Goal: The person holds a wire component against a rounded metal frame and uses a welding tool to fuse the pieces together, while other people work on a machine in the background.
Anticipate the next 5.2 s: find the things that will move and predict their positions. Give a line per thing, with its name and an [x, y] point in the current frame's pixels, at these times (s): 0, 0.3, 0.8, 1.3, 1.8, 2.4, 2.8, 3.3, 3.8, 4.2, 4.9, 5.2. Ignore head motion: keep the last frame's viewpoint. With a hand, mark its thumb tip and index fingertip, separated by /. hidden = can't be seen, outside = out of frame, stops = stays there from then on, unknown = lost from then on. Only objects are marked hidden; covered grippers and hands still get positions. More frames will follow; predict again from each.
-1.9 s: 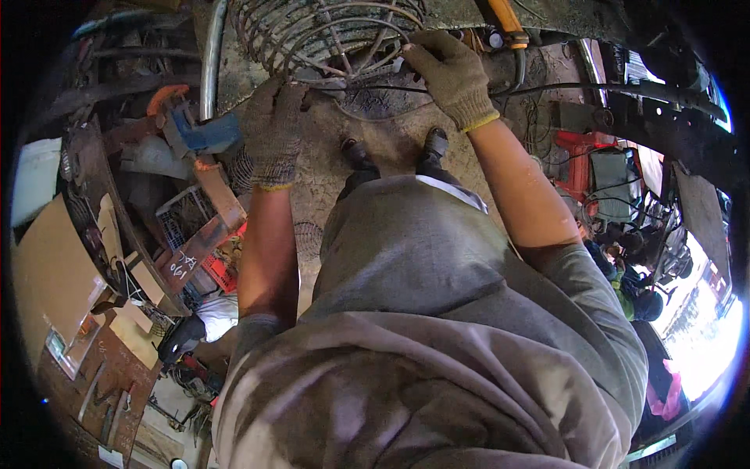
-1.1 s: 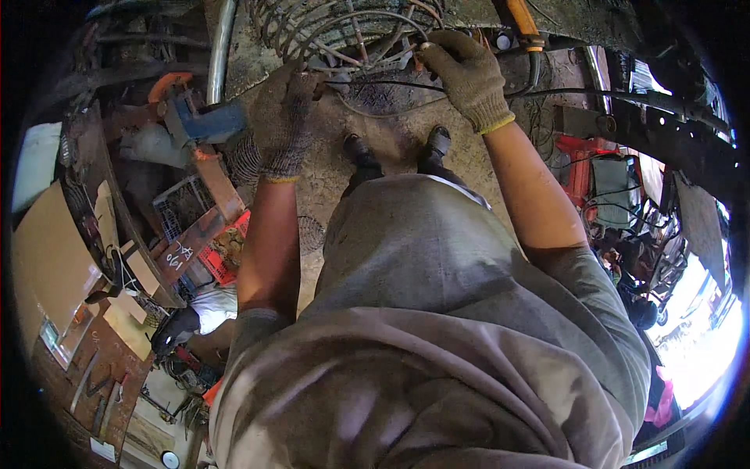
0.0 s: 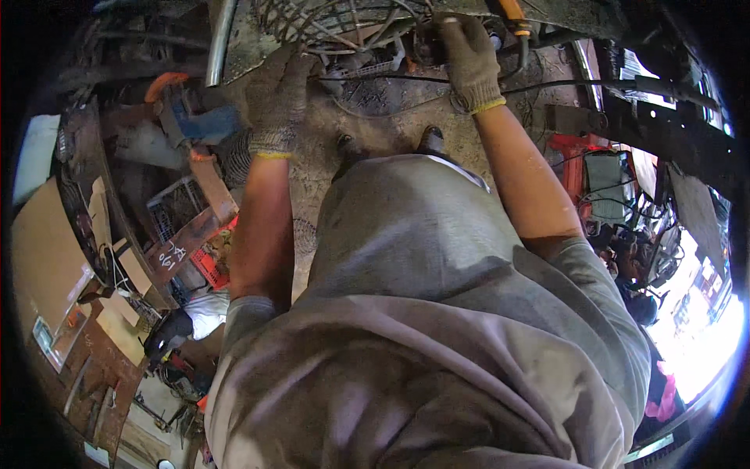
curved wire piece: [355, 2] outside outside outside outside outside outside outside outside outside [323, 15] outside
welding electrode holder: [674, 90] [674, 90] [674, 90] [674, 90] [674, 90] [674, 90] [674, 90] [674, 90] [674, 90] [674, 90] [665, 81] [709, 124]
left hand: [303, 59]/[295, 49] [299, 56]/[294, 45] [298, 56]/[288, 49] [303, 56]/[295, 48] [306, 58]/[298, 48] [303, 60]/[300, 48] [306, 57]/[300, 44] [304, 58]/[296, 44] [302, 56]/[295, 45] [299, 56]/[287, 46] [278, 72]/[270, 62] [298, 58]/[288, 49]
right hand: [444, 24]/[445, 21] [430, 34]/[431, 26] [415, 30]/[422, 25] [415, 30]/[420, 28] [418, 33]/[421, 29] [419, 36]/[425, 32] [418, 38]/[424, 34] [417, 36]/[423, 35] [415, 38]/[419, 35] [504, 41]/[505, 28] [639, 63]/[643, 77] [688, 91]/[678, 99]

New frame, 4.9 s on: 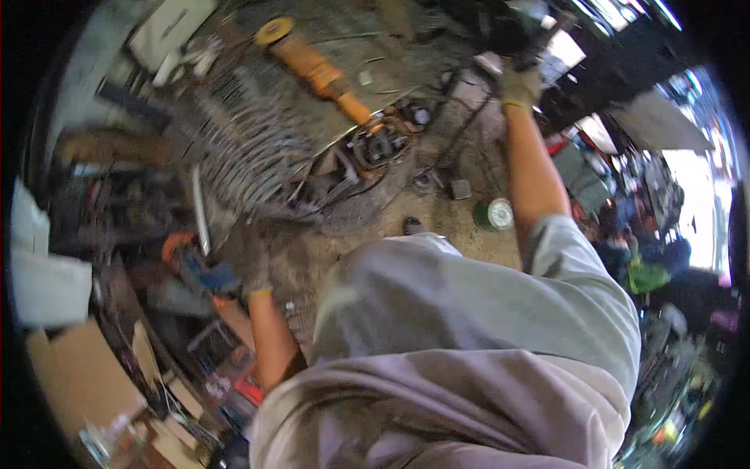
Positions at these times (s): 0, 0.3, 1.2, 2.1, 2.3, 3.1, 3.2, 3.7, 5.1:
curved wire piece: [265, 176] [269, 164] stops
welding electrode holder: [533, 49] [588, 41] [443, 108] [426, 124] [424, 123] [420, 121] [418, 122] [418, 122] [412, 123]
left hand: [251, 229]/[244, 222] [257, 218]/[250, 212] [267, 220]/[256, 210] [264, 218]/[251, 209] [265, 221]/[253, 211] stops
right hand: [506, 55]/[522, 63] [553, 34]/[557, 51] [454, 151]/[449, 128] [444, 165]/[438, 139] [441, 164]/[436, 138] [438, 161]/[433, 139] stops

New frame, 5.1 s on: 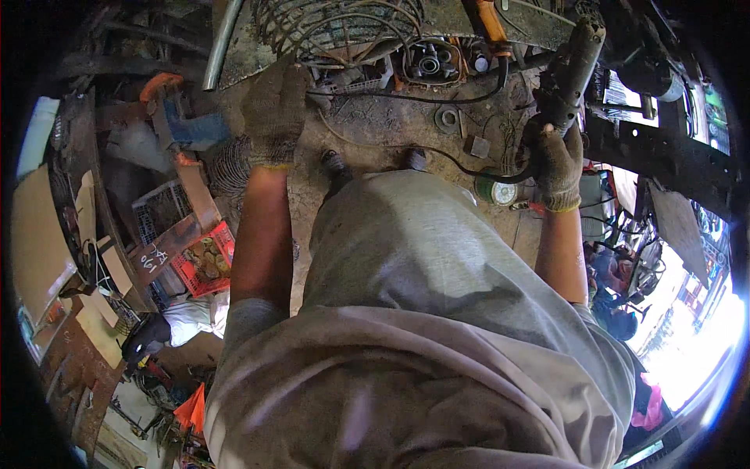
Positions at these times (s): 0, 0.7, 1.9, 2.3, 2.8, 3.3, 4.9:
right hand: [545, 123]/[541, 99] [543, 120]/[540, 96] [544, 119]/[542, 94] [542, 123]/[541, 97] [543, 119]/[543, 96] [541, 120]/[538, 94] [548, 128]/[555, 106]

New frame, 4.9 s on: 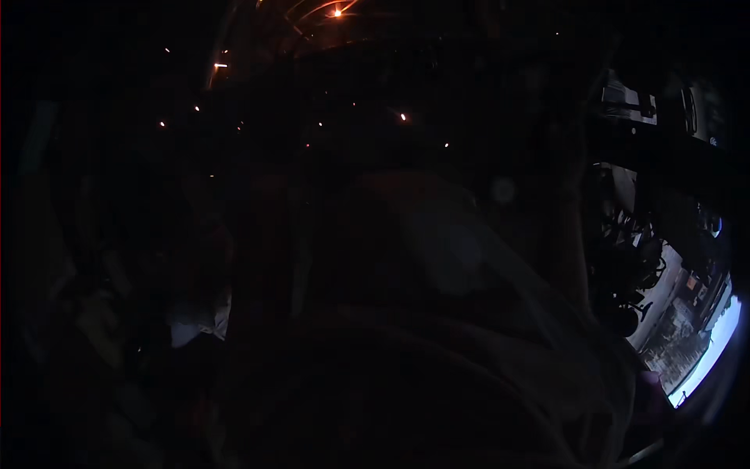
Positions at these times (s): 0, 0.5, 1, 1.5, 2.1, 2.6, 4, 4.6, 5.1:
right hand: [546, 127]/[552, 105] [540, 123]/[537, 95] [538, 119]/[536, 94] [534, 120]/[529, 92] [541, 119]/[541, 95] [536, 115]/[535, 90] [537, 117]/[531, 93] [525, 115]/[524, 90] [531, 120]/[538, 97]

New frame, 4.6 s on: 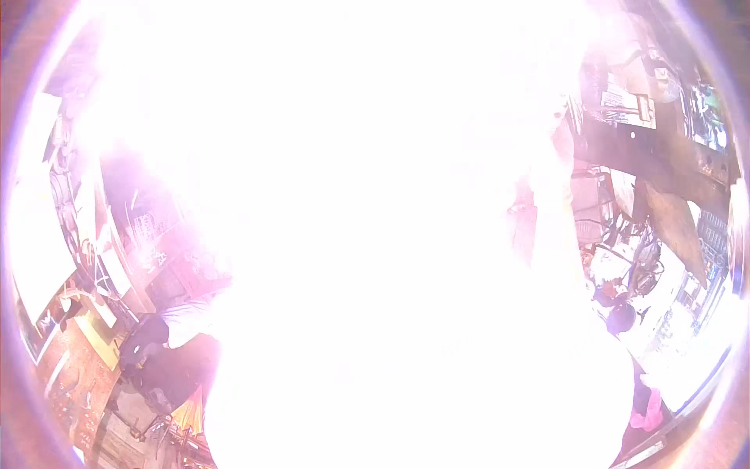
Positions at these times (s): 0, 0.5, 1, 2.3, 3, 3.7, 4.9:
curved wire piece: [350, 15] [348, 15] [344, 15] [330, 29] [334, 25] [338, 21] [301, 34]
welding electrode holder: [568, 83] [572, 84] [557, 81] [559, 89] [552, 88] [597, 105] [664, 138]
left hand: [303, 79]/[294, 71] [304, 78]/[296, 78] [294, 78]/[296, 80] [291, 89]/[282, 83] [301, 99]/[288, 90] [313, 96]/[297, 85] [288, 101]/[280, 82]
right hand: [527, 123]/[526, 98] [533, 127]/[540, 104] [531, 123]/[528, 102] [529, 135]/[531, 112] [523, 136]/[521, 102] [545, 139]/[567, 120] [660, 135]/[669, 135]

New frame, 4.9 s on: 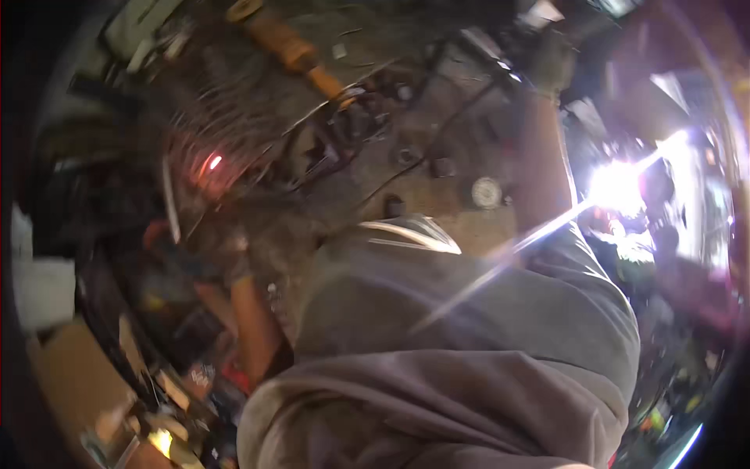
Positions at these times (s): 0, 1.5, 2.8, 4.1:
curved wire piece: [218, 163] [234, 148] [234, 150] [244, 149]
rounded metal wire cage: [220, 138] [230, 134] [227, 139] [241, 152]
welding electrode holder: [548, 41] [563, 24] [530, 20] [465, 31]
left hand: [234, 217]/[222, 205] [229, 205]/[219, 199] [230, 206]/[226, 201] [219, 208]/[241, 184]
right hand: [541, 42]/[552, 33] [545, 10]/[552, 15] [530, 12]/[548, 31] [296, 174]/[291, 154]

